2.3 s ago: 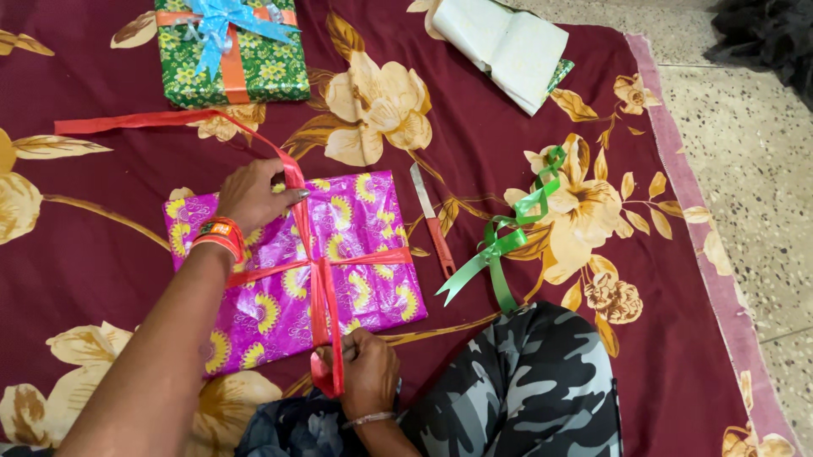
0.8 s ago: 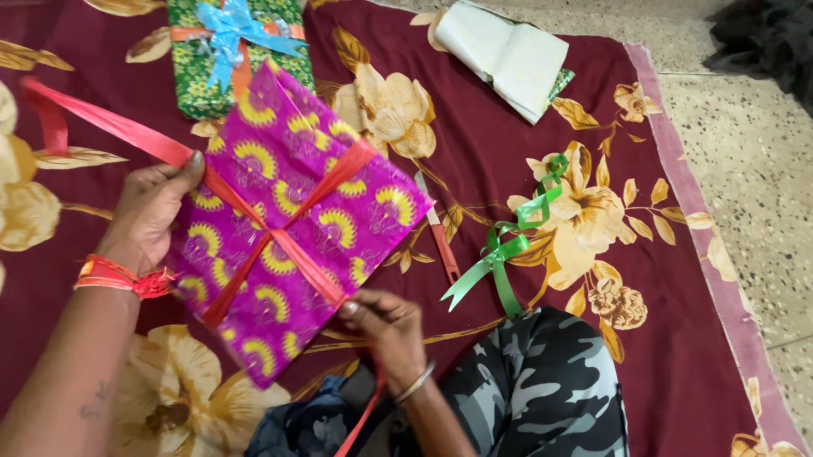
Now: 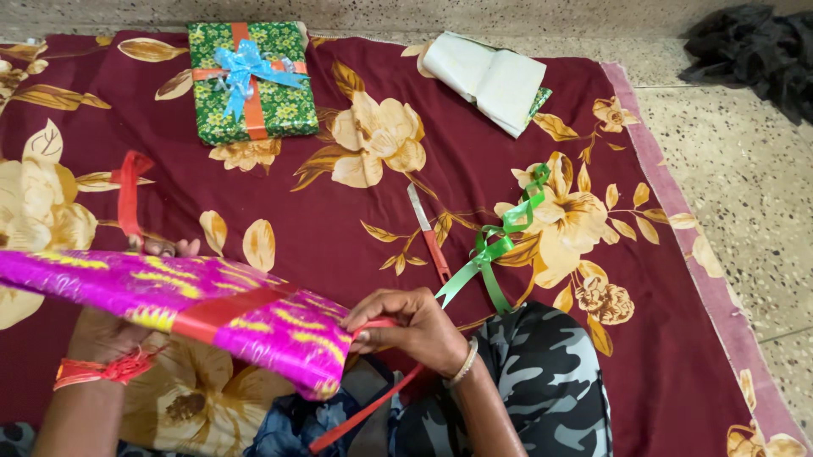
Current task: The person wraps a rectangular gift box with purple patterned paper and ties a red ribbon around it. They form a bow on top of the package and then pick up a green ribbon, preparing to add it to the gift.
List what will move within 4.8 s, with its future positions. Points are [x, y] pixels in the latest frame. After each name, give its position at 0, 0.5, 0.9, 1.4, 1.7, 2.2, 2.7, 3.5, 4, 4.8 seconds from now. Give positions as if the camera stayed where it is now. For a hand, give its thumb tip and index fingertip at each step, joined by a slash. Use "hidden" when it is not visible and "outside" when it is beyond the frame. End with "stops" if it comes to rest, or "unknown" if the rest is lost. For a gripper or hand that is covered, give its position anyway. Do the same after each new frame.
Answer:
gift box in purple patterned paper: [203, 311] [191, 345] [251, 329] [317, 257] [324, 276] [319, 273] [317, 269] [317, 268] [319, 279] [328, 268]
red ribbon: [226, 308] [221, 337] [272, 329] [326, 266] [335, 263] [342, 263] [334, 267] [336, 267] [332, 272] [332, 274]
left hand: [130, 252]/[143, 247] [163, 250]/[182, 252] [172, 255]/[193, 256] [277, 207]/[288, 209] [321, 225]/[322, 227] [336, 244]/[332, 243] [383, 273]/[389, 267] [385, 296]/[388, 294] [320, 334]/[346, 346] [335, 266]/[330, 278]
right hand: [363, 331]/[354, 326] [348, 330]/[341, 336] [367, 321]/[365, 311] [368, 317]/[372, 307] [359, 323]/[363, 315] [360, 315]/[356, 306] [357, 284]/[352, 283] [353, 284]/[339, 276] [337, 291]/[331, 282] [319, 313]/[307, 304]

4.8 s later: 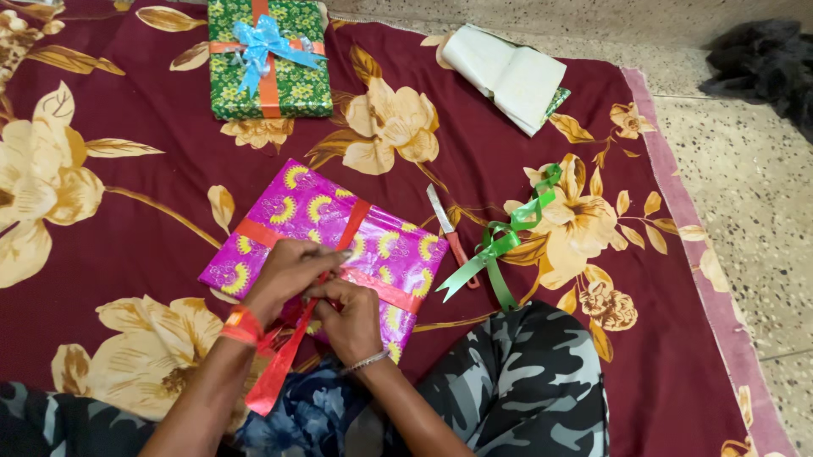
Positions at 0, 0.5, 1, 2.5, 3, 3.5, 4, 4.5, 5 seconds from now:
left hand: [341, 258]/[335, 270] [332, 244]/[332, 251] [341, 275]/[345, 275] [330, 264]/[332, 264] [328, 263]/[332, 266] [330, 263]/[332, 268] [273, 240]/[279, 238] [274, 272]/[264, 270] [294, 265]/[281, 262]
right hand: [320, 304]/[310, 294] [356, 292]/[341, 271] [366, 248]/[363, 244] [376, 296]/[383, 273] [370, 273]/[378, 249] [355, 263]/[359, 258] [359, 251]/[357, 253] [363, 248]/[359, 248] [358, 247]/[357, 241]

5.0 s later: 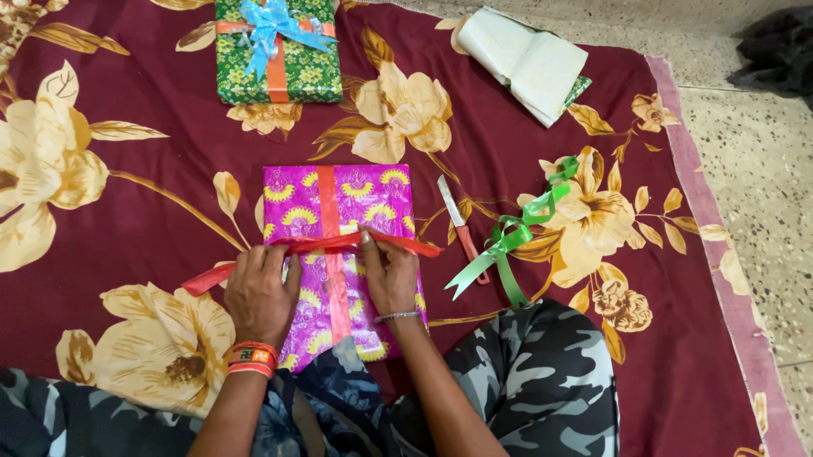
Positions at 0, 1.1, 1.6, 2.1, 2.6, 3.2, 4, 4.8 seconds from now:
left hand: [297, 255]/[284, 251] [283, 251]/[273, 247] [290, 250]/[280, 248] [240, 232]/[242, 236] [313, 242]/[307, 242] [340, 255]/[330, 257] [284, 259]/[231, 231] [253, 262]/[255, 267]
right hand: [363, 237]/[362, 230] [402, 248]/[409, 228] [390, 239]/[391, 227] [395, 228]/[395, 252] [363, 244]/[361, 245] [351, 254]/[350, 246] [355, 249]/[356, 243] [350, 253]/[350, 245]

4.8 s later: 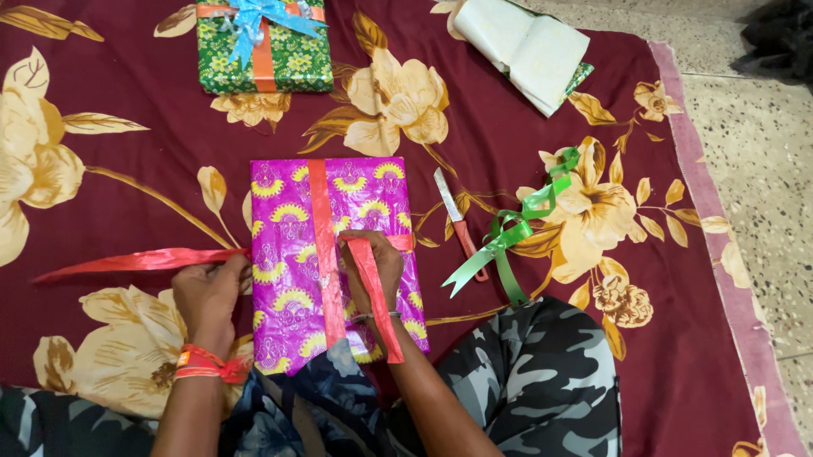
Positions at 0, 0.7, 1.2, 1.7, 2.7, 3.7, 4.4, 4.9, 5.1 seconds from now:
left hand: [243, 255]/[245, 260] [240, 243]/[242, 250] [237, 240]/[248, 239] [240, 250]/[238, 253] [332, 247]/[323, 239] [332, 259]/[328, 248] [340, 248]/[342, 240] [340, 244]/[337, 246] [337, 238]/[328, 240]
right hand: [345, 246]/[345, 237] [346, 243]/[348, 235] [353, 241]/[353, 234] [347, 241]/[349, 234] [342, 246]/[343, 237] [321, 252]/[322, 242] [364, 226]/[365, 210] [370, 221]/[364, 226] [374, 222]/[371, 228]

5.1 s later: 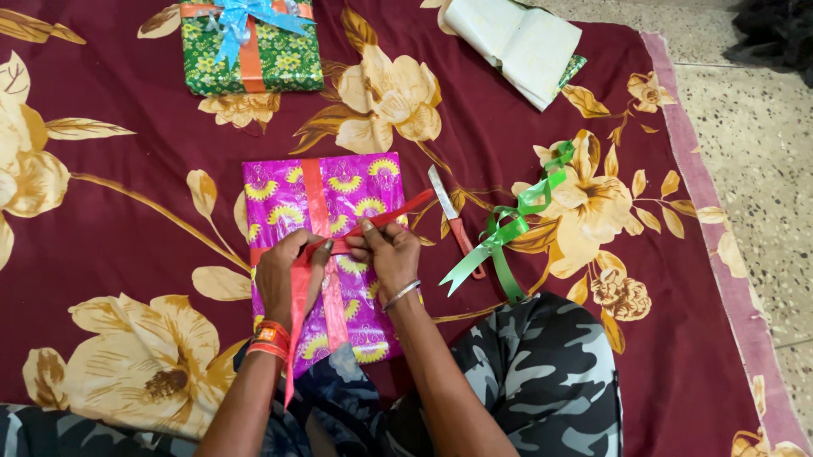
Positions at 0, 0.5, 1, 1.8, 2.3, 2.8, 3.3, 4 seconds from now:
left hand: [328, 240]/[319, 243] [327, 237]/[320, 246] [319, 233]/[315, 237] [332, 246]/[319, 236] [333, 254]/[329, 253] [335, 259]/[334, 245] [323, 257]/[329, 245] [302, 258]/[307, 247]
right hand: [366, 222]/[363, 228] [367, 224]/[361, 228] [334, 262]/[334, 256] [351, 268]/[345, 263] [368, 234]/[354, 220] [345, 239]/[334, 217] [348, 227]/[346, 214] [361, 230]/[354, 229]

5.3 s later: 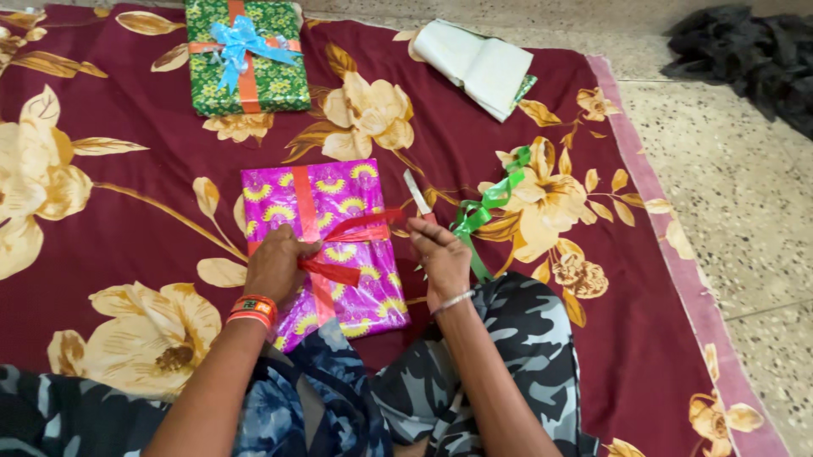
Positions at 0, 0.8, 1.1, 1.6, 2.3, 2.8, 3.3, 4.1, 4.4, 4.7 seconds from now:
left hand: [302, 263]/[318, 244] [309, 262]/[322, 244] [306, 265]/[324, 242] [306, 265]/[320, 244] [301, 250]/[304, 230] [295, 258]/[310, 242] [308, 265]/[317, 246] [309, 258]/[289, 239] [290, 252]/[288, 244] [290, 253]/[289, 242]
right hand: [413, 236]/[413, 221] [348, 239]/[350, 226] [338, 239]/[341, 237] [328, 248]/[329, 233] [321, 244]/[321, 243] [343, 235]/[344, 234] [331, 246]/[335, 238] stops

